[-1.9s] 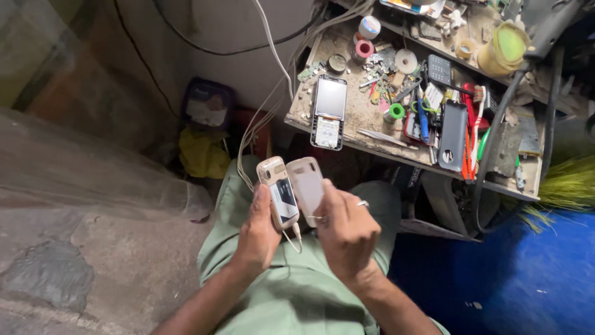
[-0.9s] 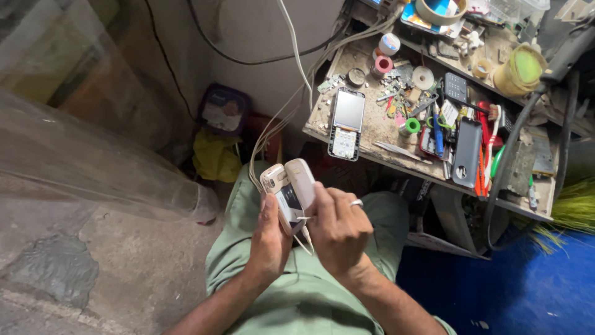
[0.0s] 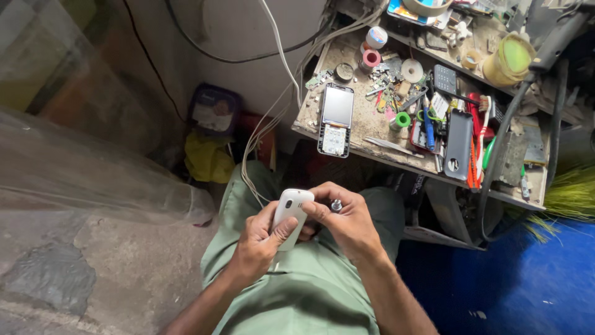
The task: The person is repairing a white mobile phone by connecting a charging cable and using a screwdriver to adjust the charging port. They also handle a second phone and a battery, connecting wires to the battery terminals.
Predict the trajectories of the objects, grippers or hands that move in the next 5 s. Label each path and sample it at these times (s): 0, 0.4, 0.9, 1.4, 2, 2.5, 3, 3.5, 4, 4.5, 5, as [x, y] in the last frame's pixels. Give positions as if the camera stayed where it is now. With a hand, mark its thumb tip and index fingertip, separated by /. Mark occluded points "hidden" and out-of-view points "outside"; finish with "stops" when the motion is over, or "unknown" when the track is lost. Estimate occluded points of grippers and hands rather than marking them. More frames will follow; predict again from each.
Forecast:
white keypad phone: [289, 219] [304, 212] [298, 212] [307, 222] [309, 222] [302, 227] [306, 222] [299, 213] [297, 216] [303, 218] [306, 218]
white phone back cover: [290, 218] [304, 212] [298, 211] [308, 223] hidden hidden hidden hidden hidden [301, 217] [304, 217]
small silver screwdriver: [336, 206] [352, 198] [342, 207] [339, 218] [343, 213] [339, 220] [341, 214] [323, 217] [321, 221] [314, 228] [315, 233]
left hand: [295, 220]/[302, 210] [295, 234]/[297, 217] [299, 240]/[297, 217] [296, 239]/[296, 219] [282, 244]/[290, 216] [283, 234]/[288, 224] [289, 226]/[300, 226] [288, 232]/[287, 212] [290, 228]/[287, 207] [303, 233]/[299, 207] [308, 237]/[303, 208]
right hand: [307, 206]/[304, 201] [329, 194]/[324, 190] [318, 209]/[311, 202] [316, 223]/[315, 209] [320, 232]/[319, 204] [322, 224]/[313, 214] [325, 210]/[316, 208] [310, 217]/[300, 211] [307, 220]/[298, 215] [308, 227]/[300, 225] [309, 225]/[300, 221]

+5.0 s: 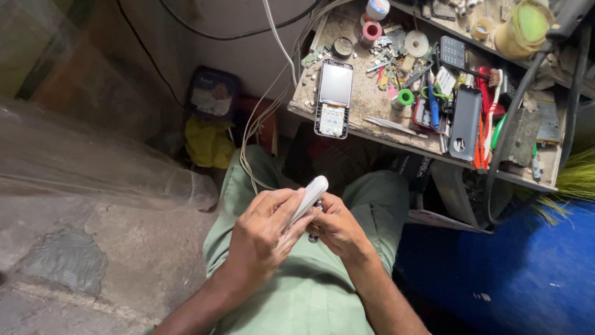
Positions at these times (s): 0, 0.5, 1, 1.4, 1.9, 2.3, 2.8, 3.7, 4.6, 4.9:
white keypad phone: [306, 200] [307, 202] [303, 208] [298, 210] [304, 211] [288, 186] [257, 145] [332, 86] [325, 90] [325, 90]
black phone with exposed keypad board: [334, 99] [334, 99] [334, 99] [334, 99] [334, 99] [334, 99] [340, 94] [407, 159] [350, 199] [352, 213]
green and white battery: hidden hidden hidden hidden hidden hidden hidden hidden [332, 208] [333, 223]
small silver screwdriver: [316, 216] [348, 205] [335, 216] [330, 217] [343, 205] [375, 188] [342, 163] [399, 220] [370, 251] [372, 227]
white charging cable: hidden hidden [225, 214] [233, 222] [241, 231] [247, 238] [240, 225] [291, 164] [295, 158] [295, 158]
left hand: [308, 219]/[302, 190] [284, 225]/[284, 199] [286, 224]/[286, 202] [283, 225]/[283, 201] [277, 225]/[277, 203] [266, 209]/[274, 194] [243, 176]/[249, 162] [316, 104]/[298, 101] [322, 184]/[354, 194] [323, 189]/[351, 212]
right hand: [309, 208]/[301, 203] [322, 214]/[324, 182] [307, 219]/[309, 198] [303, 217]/[305, 204] [310, 207]/[313, 186] [363, 156]/[354, 154] [337, 123]/[325, 130] [395, 192]/[384, 192] [343, 231]/[351, 220] [345, 215]/[358, 201]

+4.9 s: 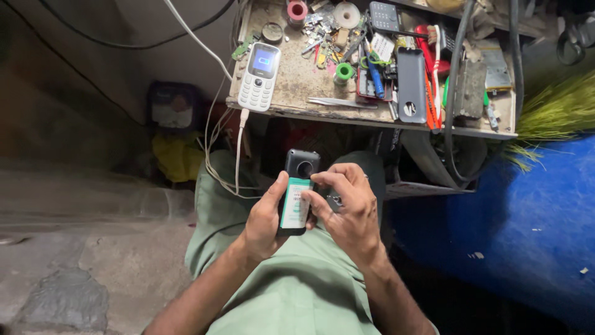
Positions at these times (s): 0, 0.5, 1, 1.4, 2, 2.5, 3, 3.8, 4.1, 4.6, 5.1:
black phone with exposed keypad board: [297, 191] [299, 188] [298, 158] [318, 75] [324, 50] [322, 105] [318, 112] [332, 140] [330, 145] [330, 154] [327, 158]
green and white battery: [296, 204] [299, 203] [397, 168] [395, 164] [386, 153] [347, 116] [314, 133] hidden hidden hidden hidden
small silver screwdriver: [335, 201] [328, 189] [392, 201] [384, 195] [388, 184] [396, 134] [362, 139] [359, 180] [363, 176] [355, 185] [352, 188]
left hand: [281, 172]/[313, 189] [281, 171]/[311, 192] [288, 160]/[307, 151] [325, 101]/[304, 51] [334, 63]/[313, 46] [299, 86]/[336, 90] [293, 98]/[322, 104] [325, 162]/[303, 114] [323, 167]/[299, 118] [326, 180]/[317, 149] [323, 186]/[321, 170]
right hand: [306, 194]/[316, 178] [295, 205]/[318, 184] [417, 166]/[397, 159] [409, 158]/[393, 142] [398, 158]/[399, 133] [361, 117]/[371, 92] [324, 127]/[334, 101] [346, 160]/[334, 148] [340, 171]/[333, 162] [335, 176]/[329, 166] [330, 179]/[325, 170]

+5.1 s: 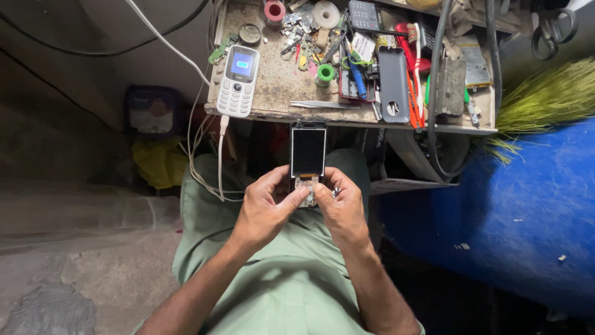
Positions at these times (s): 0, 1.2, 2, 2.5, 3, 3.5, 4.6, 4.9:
black phone with exposed keypad board: [308, 165] [318, 172] [319, 162] [312, 164] [312, 166] [303, 152] [298, 159] [303, 158]
small silver screwdriver: [336, 193] [339, 203] [339, 193] [335, 195] [335, 197] [339, 178] [329, 186] [335, 186]
left hand: [306, 192]/[304, 175] [312, 195]/[315, 186] [310, 185]/[313, 178] [306, 187]/[309, 180] [306, 189]/[309, 183] [302, 172]/[305, 164] [298, 183]/[300, 181] [302, 180]/[294, 157]
right hand: [314, 184]/[309, 175] [317, 192]/[315, 186] [318, 182]/[315, 175] [314, 184]/[311, 176] [315, 185]/[312, 178] [315, 172]/[309, 162] [308, 182]/[308, 180] [312, 182]/[311, 178]

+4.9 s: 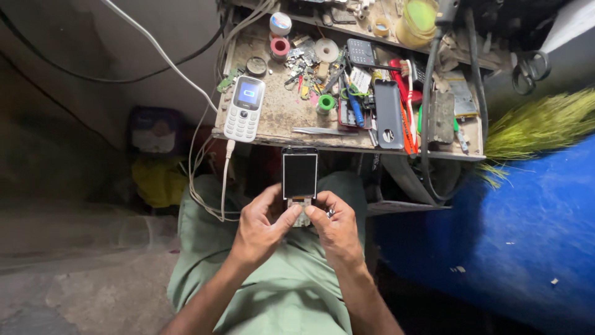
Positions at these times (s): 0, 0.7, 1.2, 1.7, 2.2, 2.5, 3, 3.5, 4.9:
black phone with exposed keypad board: [299, 185] [284, 184] [289, 190] [300, 108] [289, 115] [283, 118] stops
green and white battery: hidden [283, 199] [288, 209] [356, 183] [365, 175] [331, 177] [279, 247] [264, 259] hidden
small silver screwdriver: [330, 213] [326, 202] [323, 192] [372, 203] [380, 198] [375, 175] [395, 84] [390, 109] [390, 109]
white charging cable: [224, 182] [224, 182] [224, 182] [224, 182] [224, 182] [224, 182] [224, 182] [224, 182] [222, 197]
left hand: [298, 208]/[291, 185] [270, 171]/[299, 181] [279, 181]/[301, 196] [311, 125]/[283, 81] [322, 106]/[301, 73] [334, 180]/[337, 172] [284, 259]/[289, 239] [275, 262]/[281, 260] [253, 214]/[253, 205]
right hand: [308, 209]/[307, 205] [303, 190]/[303, 177] [286, 211]/[309, 186] [374, 174]/[364, 166] [384, 169]/[379, 160] [354, 165]/[355, 149] [393, 96]/[403, 64] [325, 193]/[321, 189] [261, 247]/[257, 244]

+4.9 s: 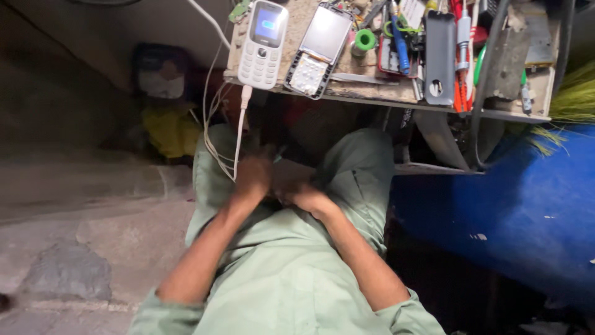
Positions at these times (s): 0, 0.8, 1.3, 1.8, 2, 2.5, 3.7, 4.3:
green and white battery: hidden [271, 197] [280, 199] [282, 190] [285, 198] [292, 191] [248, 235] [272, 192]
white charging cable: [238, 144] [238, 176] [236, 177] [240, 171] [240, 170] [242, 168] [231, 156] [231, 156]
thin grey wire leads: [214, 154] [269, 161] [274, 167] [285, 160] [284, 162] [277, 159] [279, 167] [259, 161]
left hand: [269, 163]/[270, 153] [290, 198]/[284, 181] [301, 203]/[296, 182] [292, 193]/[293, 166] [293, 188]/[284, 159] [302, 199]/[294, 182] [238, 233]/[243, 227] [275, 192]/[284, 176]
right hand: [277, 197]/[273, 194] [321, 182]/[312, 165] [324, 173]/[314, 162] [323, 186]/[321, 176] [322, 185]/[320, 177] [314, 192]/[310, 187] [366, 139]/[362, 136] [316, 179]/[312, 176]

